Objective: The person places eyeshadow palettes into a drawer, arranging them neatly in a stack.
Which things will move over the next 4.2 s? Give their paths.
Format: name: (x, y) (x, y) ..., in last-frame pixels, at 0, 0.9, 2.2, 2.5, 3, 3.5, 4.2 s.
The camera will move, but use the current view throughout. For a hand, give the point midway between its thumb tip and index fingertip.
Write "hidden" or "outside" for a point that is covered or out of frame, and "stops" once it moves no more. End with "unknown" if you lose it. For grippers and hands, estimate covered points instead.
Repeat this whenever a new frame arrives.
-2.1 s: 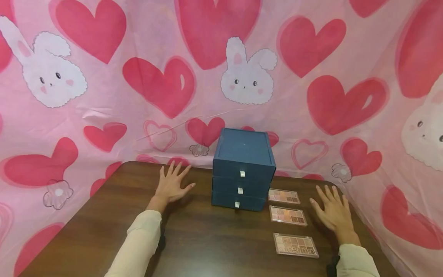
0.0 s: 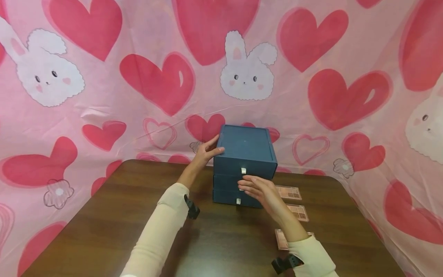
blue plastic drawer with white pull tab: (244, 167) (244, 167) (245, 168) (245, 169) (245, 172) (245, 175) (246, 178)
right hand: (248, 178) (241, 172) (240, 176) (240, 178) (240, 183) (240, 189) (240, 195)

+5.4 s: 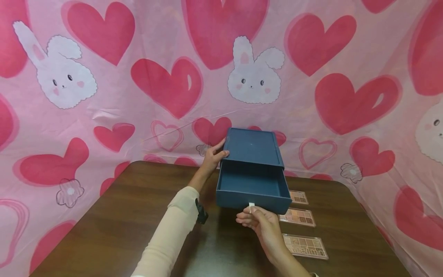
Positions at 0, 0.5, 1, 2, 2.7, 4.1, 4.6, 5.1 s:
right hand: (247, 211) (248, 219) (248, 222) (305, 216) (315, 188) (303, 200) stops

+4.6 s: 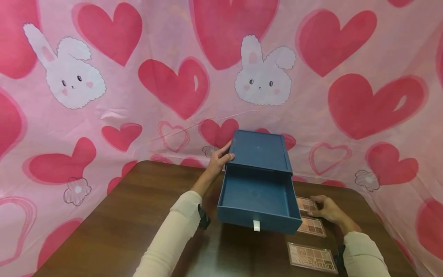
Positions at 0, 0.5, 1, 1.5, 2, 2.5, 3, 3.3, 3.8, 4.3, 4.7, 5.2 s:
clear-cased eyeshadow palette: (306, 205) (306, 205) (306, 203) (308, 197) (310, 193) (314, 191) (316, 188) (317, 186) (316, 183) (298, 183) (287, 182) (271, 183)
right hand: (312, 208) (313, 209) (314, 208) (318, 201) (323, 198) (329, 196) (332, 193) (332, 191) (334, 189) (316, 189) (303, 188) (287, 186)

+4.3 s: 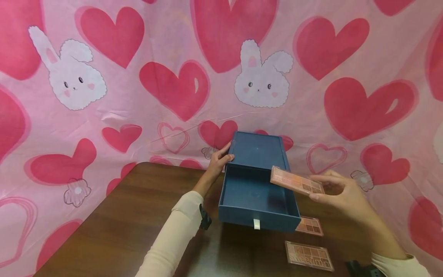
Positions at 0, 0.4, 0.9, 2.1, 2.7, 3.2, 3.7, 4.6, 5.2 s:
clear-cased eyeshadow palette: (297, 182) (286, 181) (270, 183) (247, 194) (247, 195) stops
right hand: (313, 188) (301, 188) (285, 185) (258, 196) (258, 200) (261, 195) (274, 192) (318, 189) (320, 207)

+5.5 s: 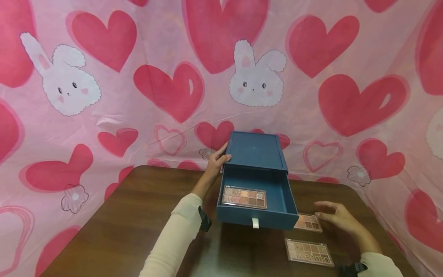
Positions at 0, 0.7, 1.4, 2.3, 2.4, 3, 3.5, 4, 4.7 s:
clear-cased eyeshadow palette: (307, 222) (307, 222) (307, 223) (307, 222) (306, 222) (309, 219) (310, 214) (310, 208) (311, 202)
right hand: (318, 212) (312, 221) (310, 226) (310, 225) (311, 225) (314, 222) (317, 217) (318, 212) (321, 206)

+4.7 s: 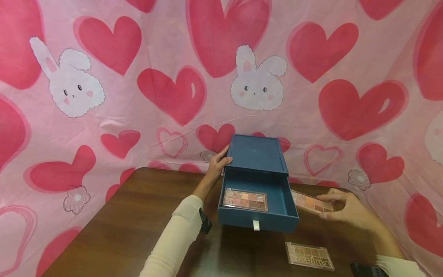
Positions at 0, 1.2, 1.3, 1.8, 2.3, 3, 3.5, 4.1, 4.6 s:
clear-cased eyeshadow palette: (311, 204) (318, 191) (318, 190) (302, 186) (278, 186) (259, 189) (250, 193) (246, 196) (247, 197)
right hand: (321, 208) (330, 197) (330, 195) (312, 191) (288, 191) (269, 193) (258, 196) (253, 200) (254, 201)

